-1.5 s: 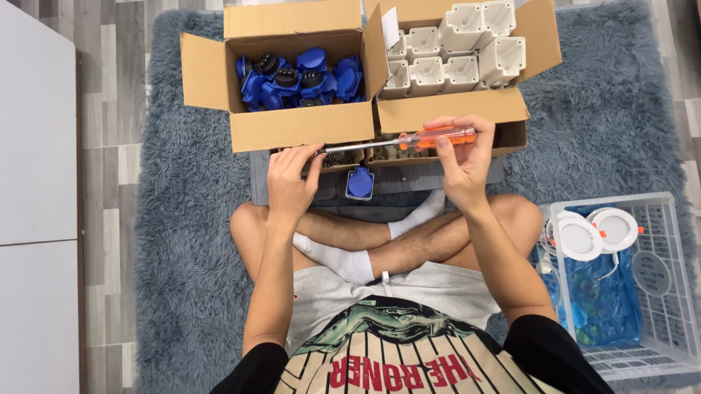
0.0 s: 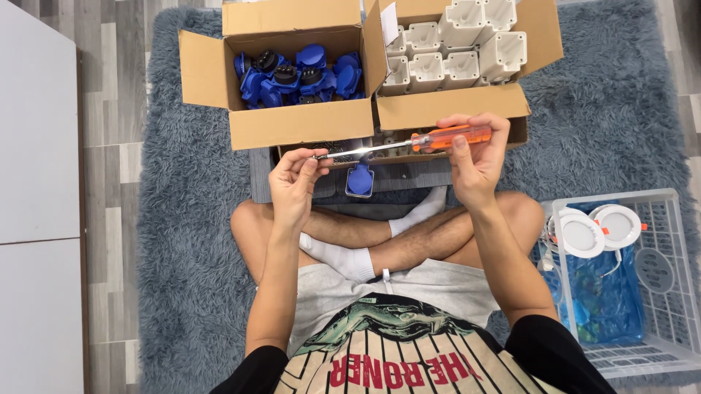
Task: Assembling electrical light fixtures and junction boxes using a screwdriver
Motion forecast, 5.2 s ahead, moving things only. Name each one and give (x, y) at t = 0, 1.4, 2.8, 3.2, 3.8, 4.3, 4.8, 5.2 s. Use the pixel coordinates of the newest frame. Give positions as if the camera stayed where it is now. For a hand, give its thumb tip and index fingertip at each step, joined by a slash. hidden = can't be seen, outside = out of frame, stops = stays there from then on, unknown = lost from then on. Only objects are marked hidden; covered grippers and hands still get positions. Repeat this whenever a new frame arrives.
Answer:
orange-handled screwdriver: (416, 142) (437, 150) (398, 139) (383, 141) (382, 149) stops
small metal screw: (319, 158) (371, 194) hidden hidden hidden hidden hidden hidden
left hand: (312, 160)/(312, 153) (370, 202)/(363, 179) (375, 197)/(360, 175) stops
right hand: (463, 134)/(476, 123) (456, 140)/(484, 98) (398, 140)/(405, 107) (379, 153)/(377, 116) (385, 153)/(362, 123) (376, 153)/(356, 118) (360, 149)/(356, 114) (383, 153)/(357, 125)

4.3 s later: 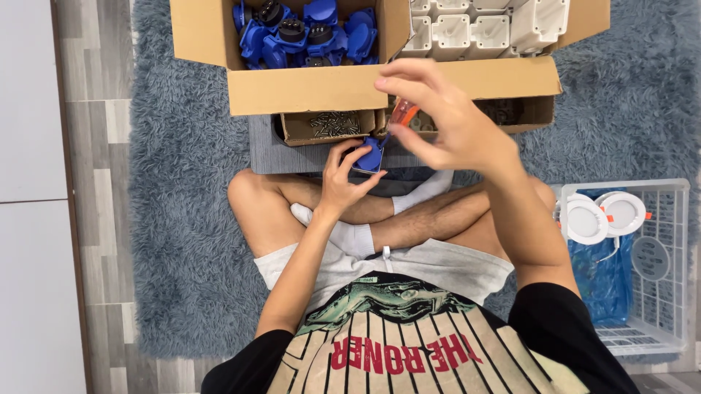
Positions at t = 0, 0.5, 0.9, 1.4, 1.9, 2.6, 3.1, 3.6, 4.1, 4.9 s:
right hand: (393, 126)/(376, 84) (376, 119)/(376, 78) (403, 126)/(377, 93) (386, 130)/(373, 90) (384, 123)/(380, 89) (390, 127)/(377, 88) (406, 130)/(371, 93) (373, 120)/(376, 81) (411, 130)/(385, 100) (411, 130)/(384, 98)

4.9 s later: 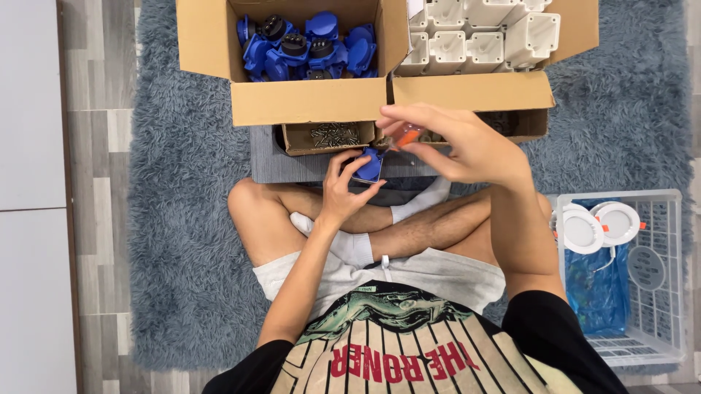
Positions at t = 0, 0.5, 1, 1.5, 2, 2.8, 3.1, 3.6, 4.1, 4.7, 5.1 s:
orange-handled screwdriver: (403, 138) (396, 134) (395, 139) (400, 133) (400, 129) (373, 139) (386, 135) (414, 131) (419, 130) (425, 128) (428, 129)
left hand: (383, 179)/(369, 157) (383, 180)/(369, 158) (383, 179)/(369, 158) (383, 180)/(370, 158) (384, 179)/(371, 157) (385, 181)/(372, 158) (384, 185)/(373, 160) (330, 138)/(319, 118) (325, 132)/(327, 130) (319, 129)/(328, 129) (330, 140)/(325, 138)
right hand: (410, 141)/(384, 110) (374, 133)/(374, 101) (394, 143)/(379, 114) (406, 143)/(380, 106) (379, 126)/(389, 88) (368, 145)/(380, 130) (383, 140)/(402, 125) (446, 133)/(471, 118) (455, 130)/(482, 115) (464, 128)/(491, 115) (471, 127)/(495, 113)

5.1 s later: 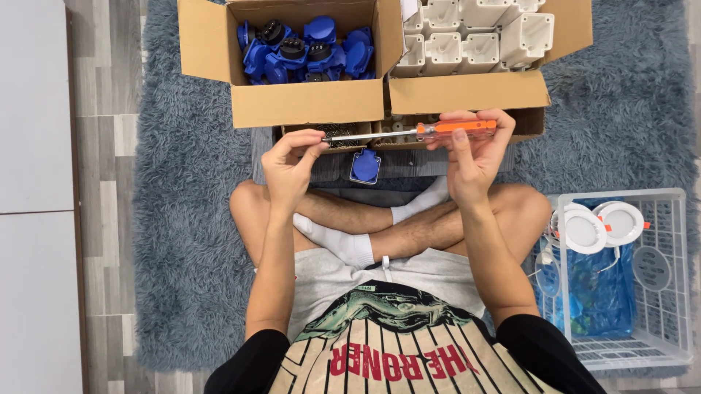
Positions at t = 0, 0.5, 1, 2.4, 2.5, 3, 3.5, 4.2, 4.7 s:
orange-handled screwdriver: (421, 131) (421, 139) (396, 160) (319, 164) (327, 159) (345, 156) (344, 158) (352, 161) (355, 154)
white junction box with blue socket cover: (365, 166) (365, 166) (365, 166) (366, 160) (365, 158) (366, 159) (367, 157) stops
small metal screw: (326, 139) (327, 148) (335, 188) hidden hidden hidden hidden hidden hidden
left hand: (326, 143)/(321, 142) (321, 148)/(316, 147) (374, 197)/(357, 166) (337, 169)/(299, 148) (346, 166)/(312, 143) (351, 161)/(353, 138) (346, 155)/(352, 125) (347, 156)/(357, 126) (358, 146)/(360, 124)
right hand: (463, 129)/(486, 114) (458, 139)/(482, 124) (409, 161)/(430, 126) (361, 174)/(362, 163) (363, 172)/(363, 161) (362, 171)/(362, 161) (362, 170)/(363, 159) stops

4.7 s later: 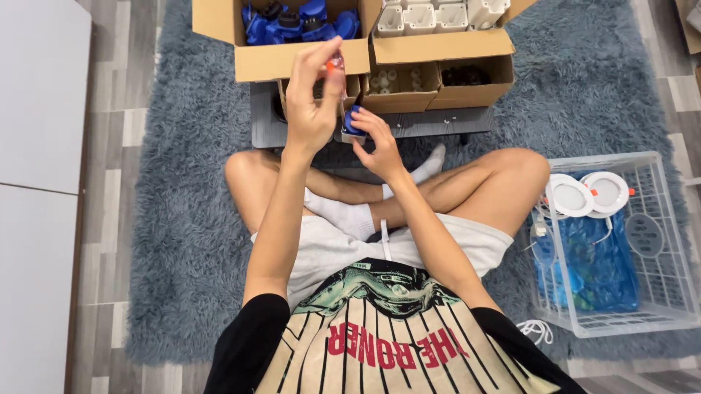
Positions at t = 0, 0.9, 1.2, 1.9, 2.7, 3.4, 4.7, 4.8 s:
left hand: (340, 70)/(340, 44) (331, 70)/(335, 40) (335, 71)/(335, 40) (354, 79)/(341, 46) (333, 70)/(339, 42) (351, 75)/(340, 44) (344, 76)/(339, 43) (343, 77)/(338, 44)

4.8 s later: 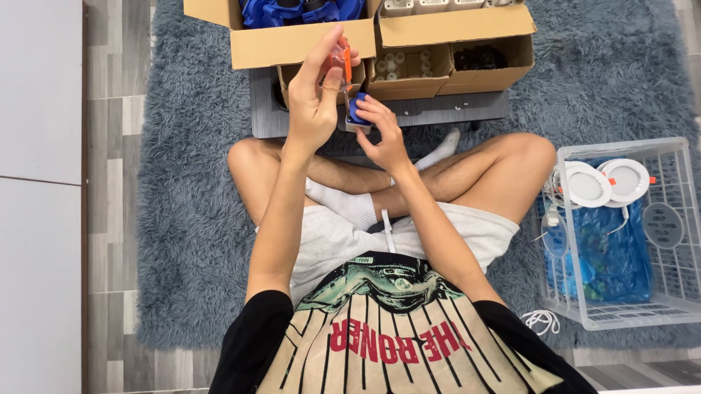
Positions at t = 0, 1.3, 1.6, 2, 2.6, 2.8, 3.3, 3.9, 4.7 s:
orange-handled screwdriver: (344, 72) (286, 47) (308, 58) (306, 57) (275, 99) (291, 115) (289, 125) (249, 123) (270, 128)
small metal screw: hidden hidden hidden hidden (363, 86) (382, 112) (380, 120) (341, 95) (362, 113)
left hand: (344, 68)/(338, 33) (305, 55)/(268, 22) (324, 64)/(295, 35) (324, 63)/(292, 37) (269, 96)/(191, 95) (284, 111)/(206, 103) (281, 122)/(204, 115) (239, 124)/(161, 131) (256, 127)/(173, 129)
right hand: (358, 130)/(357, 113) (358, 129)/(356, 113) (357, 130)/(356, 114) (357, 130)/(355, 113) (364, 121)/(372, 96) (385, 119)/(384, 97) (387, 122)/(387, 117) (347, 70)/(342, 63) (364, 115)/(365, 106)

